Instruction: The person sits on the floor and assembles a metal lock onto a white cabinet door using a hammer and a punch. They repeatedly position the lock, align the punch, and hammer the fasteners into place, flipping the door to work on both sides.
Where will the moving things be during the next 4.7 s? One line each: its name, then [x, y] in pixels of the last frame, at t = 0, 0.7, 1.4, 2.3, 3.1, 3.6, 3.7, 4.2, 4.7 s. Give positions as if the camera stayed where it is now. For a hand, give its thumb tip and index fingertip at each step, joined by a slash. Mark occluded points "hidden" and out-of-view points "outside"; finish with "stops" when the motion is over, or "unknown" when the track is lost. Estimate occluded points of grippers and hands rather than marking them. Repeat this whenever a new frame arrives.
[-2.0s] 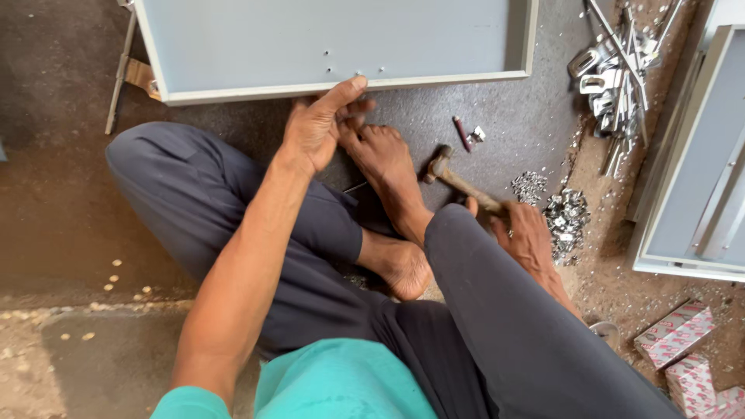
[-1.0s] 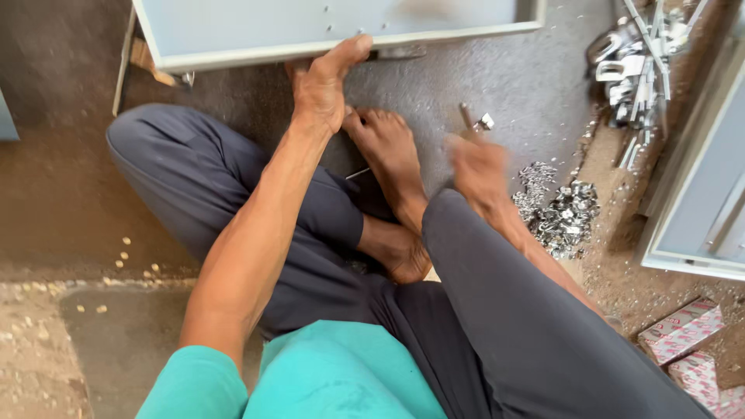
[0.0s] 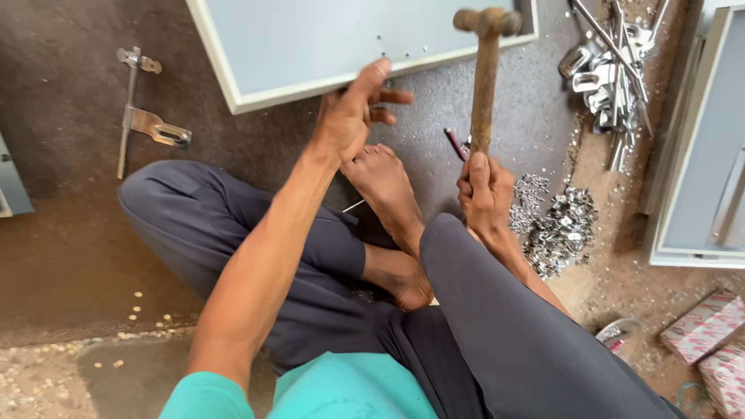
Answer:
white metal cabinet door: [355, 41] [374, 44] [382, 38] [304, 11] stops
wooden-handled hammer: [484, 91] [519, 104] [576, 175] [536, 133] stops
small shiny metal lock catch: [476, 137] [476, 137] [476, 137] [456, 160] [440, 154] [444, 154] [445, 155] [453, 147] [445, 152]
left hand: [376, 68]/[385, 53] [357, 76]/[332, 46] [362, 85]/[332, 57] [464, 156]/[473, 152] [452, 162]/[451, 140] [456, 158]/[450, 144] [456, 158]/[452, 147] [456, 152]/[456, 146] [445, 156]/[446, 146]
right hand: [480, 157]/[466, 180] [478, 158]/[477, 169] [375, 152]/[373, 129] [544, 190]/[548, 185] [534, 182]/[536, 178] [528, 178]/[527, 173] [530, 173]/[530, 173] [472, 159]/[478, 156] [480, 154]/[477, 144]

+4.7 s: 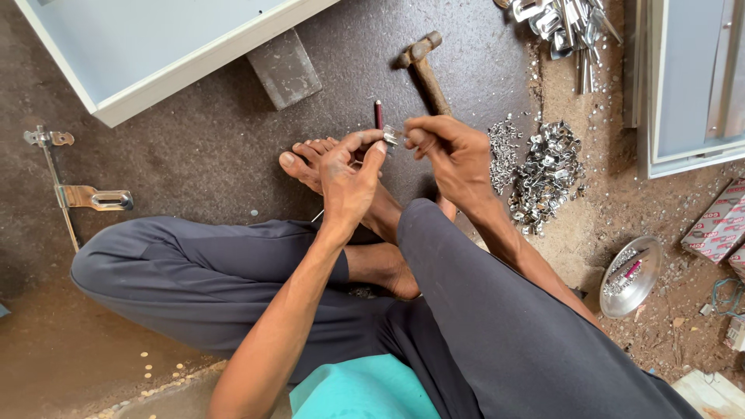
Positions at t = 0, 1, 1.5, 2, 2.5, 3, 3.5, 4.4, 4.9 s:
white metal cabinet door: [151, 41] [163, 33] outside outside outside [269, 19] [286, 45] [303, 56] [293, 54]
wooden-handled hammer: [433, 93] [433, 93] [433, 93] [433, 93] [433, 93] [428, 99] [425, 102] [397, 67] [378, 89]
small shiny metal lock catch: [391, 136] [349, 103] [310, 11] outside hidden hidden hidden hidden hidden
left hand: [382, 145]/[382, 134] [267, 61]/outside unknown
right hand: [412, 134]/[408, 124] [371, 101]/[363, 86] outside outside [308, 58]/[310, 58] [347, 85]/[363, 52] [437, 127]/[455, 112] [398, 148]/[406, 151] [381, 137]/[385, 140]

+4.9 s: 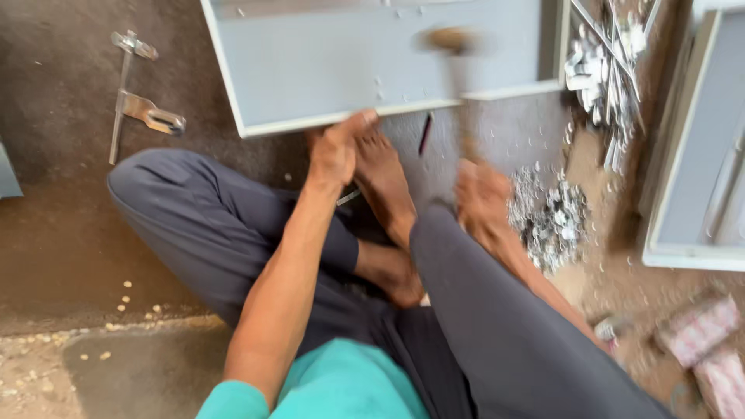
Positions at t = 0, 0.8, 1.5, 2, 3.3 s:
white metal cabinet door: [384, 52] [432, 33] [419, 35] [406, 37] [413, 17]
wooden-handled hammer: [463, 105] [517, 160] [517, 160] [500, 140] [488, 141]
left hand: [367, 112]/[357, 89] [407, 64]/[407, 63] [379, 80]/[392, 85] [291, 22]/[294, 37] [309, 55]/[282, 38]
right hand: [446, 148]/[444, 152] [431, 121]/[454, 91] [406, 99]/[414, 54] [505, 173]/[522, 172] [438, 165]/[445, 167]

